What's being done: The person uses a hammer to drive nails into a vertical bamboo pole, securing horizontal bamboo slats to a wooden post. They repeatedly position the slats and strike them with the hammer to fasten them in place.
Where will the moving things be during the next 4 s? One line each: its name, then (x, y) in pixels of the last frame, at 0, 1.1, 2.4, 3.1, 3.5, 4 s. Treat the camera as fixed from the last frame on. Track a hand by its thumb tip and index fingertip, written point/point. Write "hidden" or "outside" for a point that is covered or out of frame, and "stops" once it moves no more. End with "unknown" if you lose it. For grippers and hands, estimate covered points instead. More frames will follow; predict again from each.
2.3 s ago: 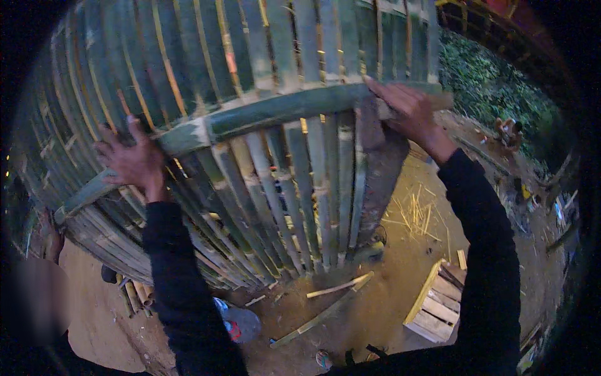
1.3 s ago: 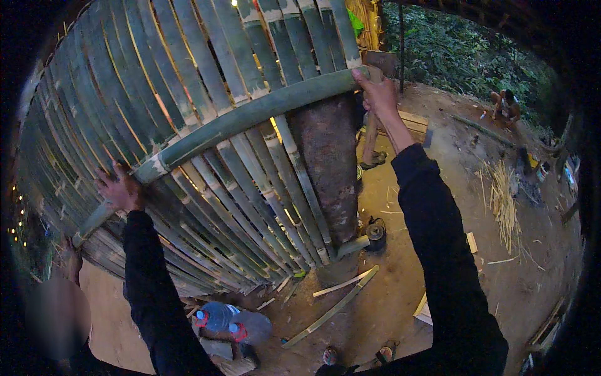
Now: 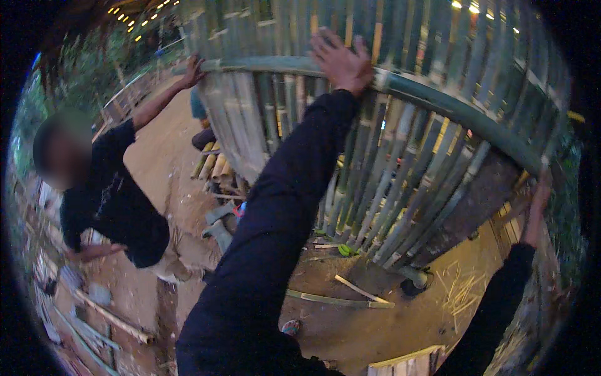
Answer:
long green bamboo slat: (380, 80) (413, 86) (329, 72) (311, 75) (313, 74) (369, 82)
wooden-handled hatchet hammer: (526, 193) hidden (502, 231) (519, 212) (494, 222) (475, 235)
left hand: (358, 38)/(321, 29) (375, 46)/(353, 22) (307, 38)/(294, 18) (289, 40)/(277, 25) (290, 45)/(281, 26) (347, 47)/(327, 24)
right hand: (542, 169)/(544, 163) (544, 166)/(545, 164) (507, 212)/(506, 208) (523, 196)/(520, 191) (494, 202)/(492, 195) (462, 222)/(459, 219)

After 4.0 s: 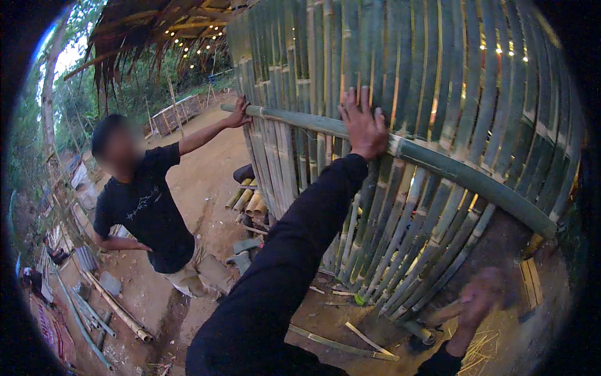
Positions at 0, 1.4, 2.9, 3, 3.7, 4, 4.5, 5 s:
long green bamboo slat: (396, 146) (420, 155) (414, 150) (410, 149) (416, 150) (405, 147) (392, 145) (391, 144)
wooden-handled hatchet hammer: (477, 299) (538, 239) (542, 248) (540, 250) (541, 256) (543, 255) (538, 261) (537, 262)
left hand: (379, 111)/(362, 88) (333, 97)/(319, 79) (336, 103)/(325, 87) (337, 108)/(327, 93) (449, 127)/(430, 102) (458, 135)/(445, 108) (492, 160)/(492, 124) (494, 172)/(495, 136)
right hand: (465, 285)/(465, 281) (536, 228)/(542, 222) (539, 227)/(540, 218) (540, 229)/(542, 219) (546, 229)/(548, 220) (546, 232)/(550, 226) (551, 234)/(548, 232) (551, 234)/(549, 236)

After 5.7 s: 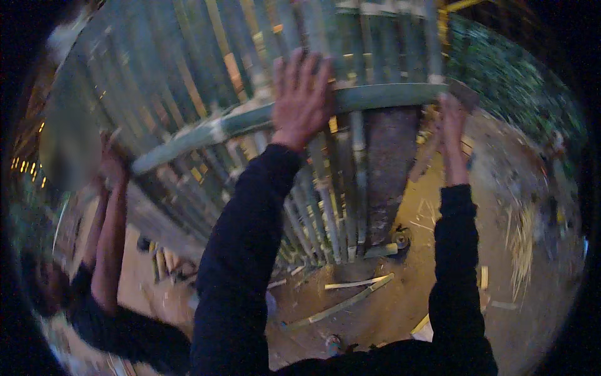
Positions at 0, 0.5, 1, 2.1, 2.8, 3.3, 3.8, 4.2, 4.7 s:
long green bamboo slat: (219, 129) (213, 132) (224, 127) (226, 127) (216, 129) (227, 130) (154, 158) (218, 129) (222, 126)
wooden-handled hatchet hammer: (443, 122) (436, 126) (369, 126) (369, 117) (359, 117) (365, 125) (369, 116) (372, 109) (372, 114)
left hand: (330, 88)/(328, 57) (318, 87)/(315, 61) (325, 87)/(319, 59) (210, 111)/(193, 92) (203, 117)/(192, 97) (216, 113)/(204, 96) (181, 110)/(173, 93) (197, 111)/(190, 93) (202, 109)/(191, 91)
right hand: (439, 95)/(438, 95) (433, 95)/(433, 97) (351, 99)/(367, 76) (349, 106)/(374, 80) (349, 111)/(367, 84) (349, 110)/(370, 87) (358, 96)/(380, 66) (352, 99)/(375, 71) (355, 103)/(375, 75)

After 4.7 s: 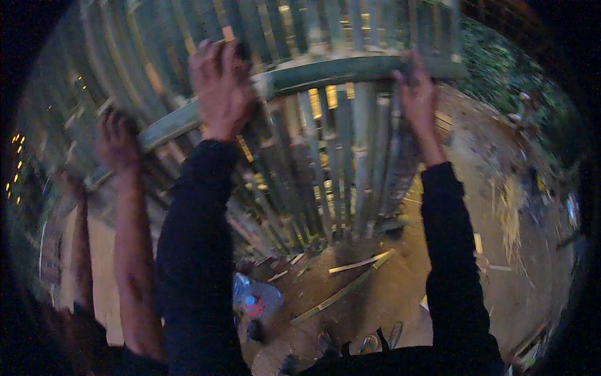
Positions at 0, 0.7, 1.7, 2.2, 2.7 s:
wooden-handled hatchet hammer: (408, 85) (355, 195) (334, 108) (312, 109) (330, 117)
left hand: (242, 65)/(234, 41) (245, 66)/(239, 41) (244, 74)/(246, 34) stops
right hand: (394, 73)/(410, 52) (346, 189)/(345, 180) (315, 106)/(314, 108) (300, 107)/(306, 108) (303, 107)/(305, 103)

